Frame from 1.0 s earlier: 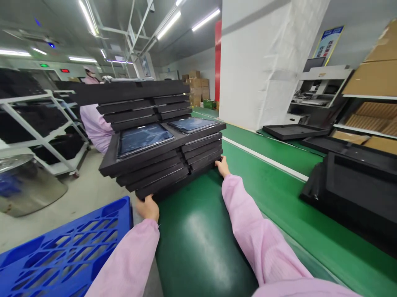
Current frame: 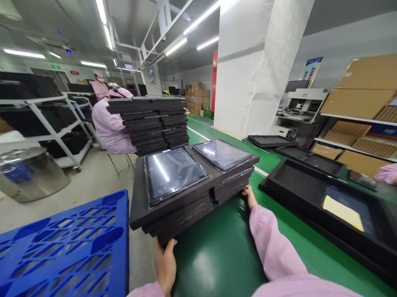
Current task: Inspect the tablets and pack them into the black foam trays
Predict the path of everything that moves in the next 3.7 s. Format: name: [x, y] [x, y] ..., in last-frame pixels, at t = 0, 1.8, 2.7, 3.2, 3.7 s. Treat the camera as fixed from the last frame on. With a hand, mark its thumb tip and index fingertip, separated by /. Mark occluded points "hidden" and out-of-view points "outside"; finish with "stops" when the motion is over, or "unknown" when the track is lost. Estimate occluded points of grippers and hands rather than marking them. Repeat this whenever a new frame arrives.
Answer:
stack of black foam trays with tablets: [194, 186] [217, 224] stops
black foam tray with two tablets: [197, 169] [227, 236] hidden hidden hidden
left hand: [170, 239]/[171, 239] [133, 236]/[139, 234] unknown
right hand: [240, 181]/[241, 180] outside/[278, 270] unknown

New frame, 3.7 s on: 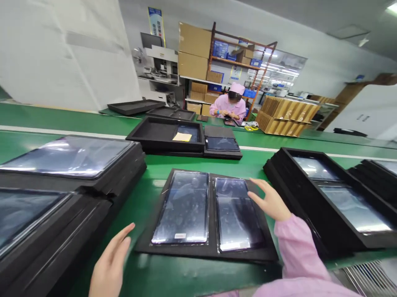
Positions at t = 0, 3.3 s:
black foam tray with two tablets: [210, 214] [189, 237]
flat black foam tray: [43, 183] [199, 188]
black tablet: [22, 216] [173, 185]
black tablet: [71, 157] [225, 183]
clear protective film: [22, 216] [173, 185]
clear protective film: [71, 157] [225, 183]
left hand: [129, 232]/[133, 226] [123, 209]/[123, 196]
right hand: [247, 192]/[247, 181] [250, 194]/[259, 181]

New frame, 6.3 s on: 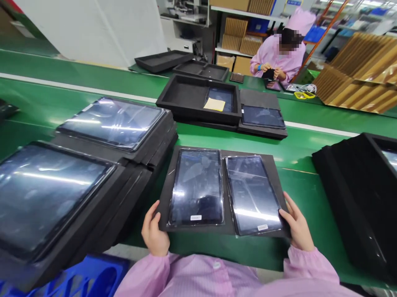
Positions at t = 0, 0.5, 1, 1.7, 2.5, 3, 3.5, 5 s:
clear protective film: [197, 186] [198, 184] [198, 184] [188, 182] [160, 218] [155, 242] [183, 206] [189, 184]
clear protective film: [253, 194] [253, 193] [253, 193] [253, 193] [253, 193] [253, 193] [253, 193] [246, 200]
left hand: [156, 211]/[159, 201] [169, 223]/[173, 207] [170, 220]/[175, 221] [160, 221]/[161, 229] [167, 219]/[159, 199] [169, 218]/[161, 200] [165, 214]/[150, 195] [223, 218]/[230, 192]

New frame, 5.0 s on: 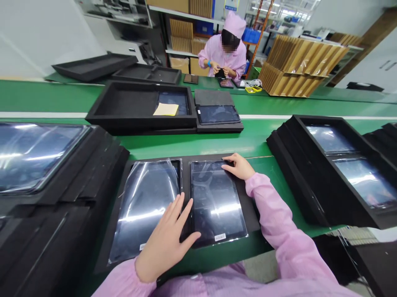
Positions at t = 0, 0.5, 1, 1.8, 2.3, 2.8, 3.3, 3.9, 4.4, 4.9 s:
black tablet: [148, 208] [148, 208] [148, 208] [148, 208] [148, 208] [148, 208] [148, 168] [154, 138] [169, 158] [184, 188]
black tablet: [217, 200] [217, 200] [217, 200] [217, 200] [213, 204] [161, 242] [153, 215] [153, 210] [169, 197] [164, 199]
clear protective film: [217, 200] [221, 225] [228, 224] [228, 224] [213, 206] [152, 253] [144, 223] [132, 231] [146, 227] hidden
left hand: [193, 230]/[193, 200] [192, 230]/[180, 197] [193, 230]/[180, 197] [189, 223]/[181, 198] [194, 213]/[188, 195] [127, 263]/[121, 238] [130, 219]/[125, 206] [134, 223]/[141, 211] [139, 183]/[147, 175] [113, 106]/[159, 130]
right hand: [222, 165]/[220, 160] [259, 232]/[265, 245] [270, 181]/[264, 193] [250, 169]/[247, 167] [234, 199]/[236, 197] [185, 225]/[193, 218] [178, 206]/[183, 198] [188, 185]/[188, 178] [196, 180]/[199, 172] [173, 218]/[188, 188]

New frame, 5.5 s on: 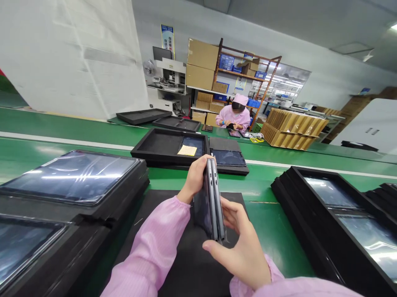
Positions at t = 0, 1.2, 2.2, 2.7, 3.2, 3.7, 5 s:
black tablet: [217, 200] [226, 200] [225, 199] [231, 203] [232, 202] [232, 203] [239, 202]
black tablet: [207, 202] [214, 205] [214, 203] [218, 206] [219, 205] [219, 206] [224, 206]
left hand: [207, 154]/[213, 167] [214, 156]/[218, 168] [214, 156]/[217, 167] [219, 160]/[224, 169] [219, 160]/[223, 170] [219, 161]/[224, 169] [222, 164]/[227, 168]
right hand: [204, 243]/[212, 203] [231, 222]/[225, 204] [229, 228]/[222, 202] [226, 246]/[217, 205] [226, 247]/[218, 204] [224, 251]/[219, 204] [242, 245]/[223, 207]

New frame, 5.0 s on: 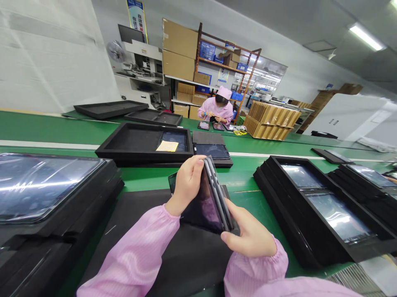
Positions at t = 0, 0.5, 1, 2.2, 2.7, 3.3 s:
black tablet: [220, 196] [219, 204] [220, 205] [208, 221] [211, 222] [195, 206]
black tablet: [206, 200] [206, 209] [206, 209] [197, 223] [200, 221] [186, 217]
left hand: [200, 158]/[208, 162] [202, 163]/[211, 167] [204, 163]/[212, 168] [204, 167]/[207, 182] [193, 164]/[203, 170] [174, 149]/[179, 162]
right hand: [223, 237]/[204, 202] [216, 255]/[204, 208] [215, 257]/[205, 210] [212, 214]/[204, 192] [195, 222]/[197, 190] [185, 256]/[181, 206]

